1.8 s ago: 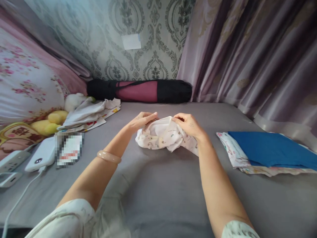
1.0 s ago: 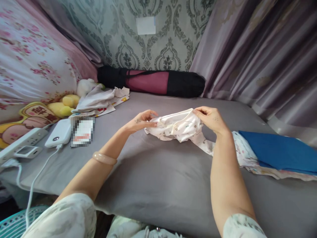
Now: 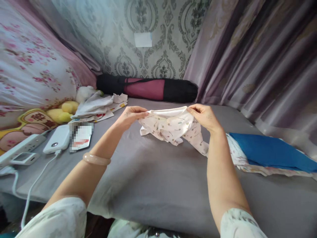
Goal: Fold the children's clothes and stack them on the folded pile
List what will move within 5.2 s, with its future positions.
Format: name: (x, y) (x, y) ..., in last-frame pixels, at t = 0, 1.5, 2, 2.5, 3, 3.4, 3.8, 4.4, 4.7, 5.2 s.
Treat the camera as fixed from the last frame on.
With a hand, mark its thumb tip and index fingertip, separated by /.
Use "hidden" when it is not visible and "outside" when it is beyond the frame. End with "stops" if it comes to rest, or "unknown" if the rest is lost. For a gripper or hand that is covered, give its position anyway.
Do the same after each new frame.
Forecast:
white patterned baby shirt: (169, 126) (156, 110) (164, 104) (164, 104) (162, 105) (158, 107) (156, 141) (157, 141) (157, 135) (157, 130)
left hand: (149, 113)/(148, 112) (129, 77)/(127, 77) (147, 86)/(144, 90) (149, 80)/(146, 84) (146, 80)/(145, 84) (135, 78)/(136, 81) (142, 103)/(138, 107) (146, 116)/(145, 117) (147, 111)/(146, 112) (148, 110)/(146, 110)
right hand: (186, 109)/(186, 111) (189, 87)/(186, 91) (189, 84)/(186, 89) (191, 84)/(188, 88) (190, 85)/(186, 89) (194, 85)/(191, 92) (180, 107)/(181, 111) (175, 120)/(175, 121) (175, 116)/(174, 116) (176, 113)/(175, 113)

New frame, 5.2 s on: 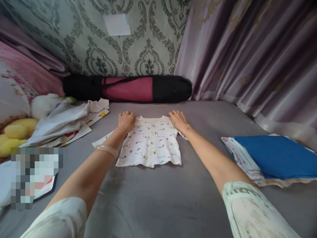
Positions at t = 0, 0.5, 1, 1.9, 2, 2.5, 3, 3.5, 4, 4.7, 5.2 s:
left hand: (136, 118)/(134, 117) (146, 126)/(142, 119) (155, 126)/(154, 120) (177, 129)/(175, 122) (176, 129)/(176, 122) (177, 128)/(176, 122) (177, 128)/(176, 122) (178, 129)/(176, 122) (176, 130)/(176, 123) (179, 130)/(177, 123) (166, 146)/(164, 136)
right hand: (170, 118)/(169, 117) (158, 125)/(161, 118) (190, 123)/(188, 127) (184, 138)/(187, 136) (185, 141)/(187, 140) (196, 136)/(196, 135) (206, 126)/(205, 126) (210, 131)/(210, 129) (176, 128)/(177, 122) (195, 133)/(193, 127) (169, 126)/(170, 119)

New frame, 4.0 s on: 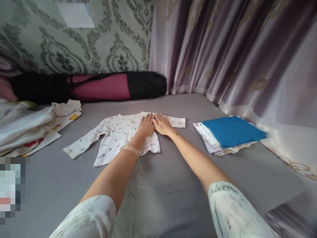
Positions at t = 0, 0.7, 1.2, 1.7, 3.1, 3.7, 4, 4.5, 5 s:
white patterned baby shirt: (128, 137) (128, 137) (130, 137) (129, 135) (135, 134) (135, 135) (135, 134) (134, 135) (128, 136)
left hand: (155, 123)/(155, 116) (158, 122)/(155, 116) (145, 137)/(143, 129) (120, 146)/(121, 135) unknown
right hand: (154, 120)/(155, 115) (172, 123)/(171, 117) (148, 120)/(149, 113) (133, 118)/(141, 112) (107, 124)/(109, 117) unknown

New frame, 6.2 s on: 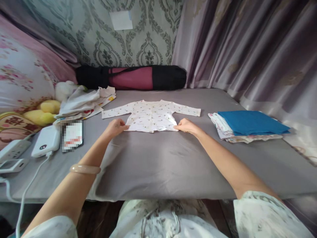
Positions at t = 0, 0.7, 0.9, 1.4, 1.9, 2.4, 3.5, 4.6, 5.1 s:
left hand: (128, 127)/(124, 127) (151, 123)/(150, 117) (151, 123)/(150, 117) (165, 119)/(168, 115) (176, 123)/(172, 115) stops
right hand: (174, 128)/(181, 130) (153, 124)/(153, 117) (152, 123)/(152, 116) (178, 112)/(174, 112) (178, 110)/(174, 111) (164, 105)/(164, 103) (170, 100)/(170, 96) (199, 111)/(198, 111) (197, 109)/(197, 110)

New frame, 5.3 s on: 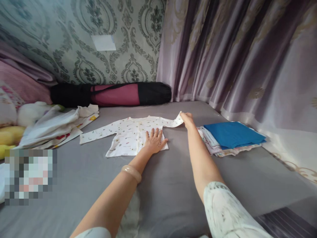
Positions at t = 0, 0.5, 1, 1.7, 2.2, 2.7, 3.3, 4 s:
left hand: (167, 139)/(162, 130) (166, 137)/(162, 131) (159, 124)/(161, 121) (165, 127)/(162, 118) (148, 120)/(145, 114) (132, 119)/(131, 116) (135, 120)/(137, 119) (137, 127)/(137, 125)
right hand: (180, 115)/(179, 118) (177, 107)/(177, 107) (179, 109)/(180, 107) (170, 105)/(170, 103) (159, 108)/(158, 106) unknown

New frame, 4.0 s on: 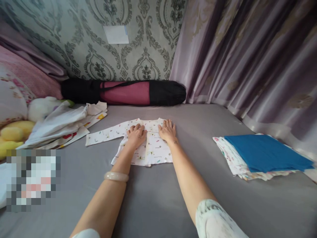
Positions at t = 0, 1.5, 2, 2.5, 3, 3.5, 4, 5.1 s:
left hand: (146, 131)/(145, 128) (132, 128)/(136, 127) (117, 128)/(121, 125) (97, 131)/(91, 132) (94, 138)/(88, 136) (90, 121)/(91, 123) (104, 110)/(104, 112) (130, 126)/(131, 118)
right hand: (160, 125)/(165, 121) (154, 124)/(161, 119) (137, 130)/(141, 122) (137, 129)/(141, 124) (126, 129)/(126, 126) (125, 134)/(126, 125) (124, 135)/(125, 125) (151, 122)/(149, 120)

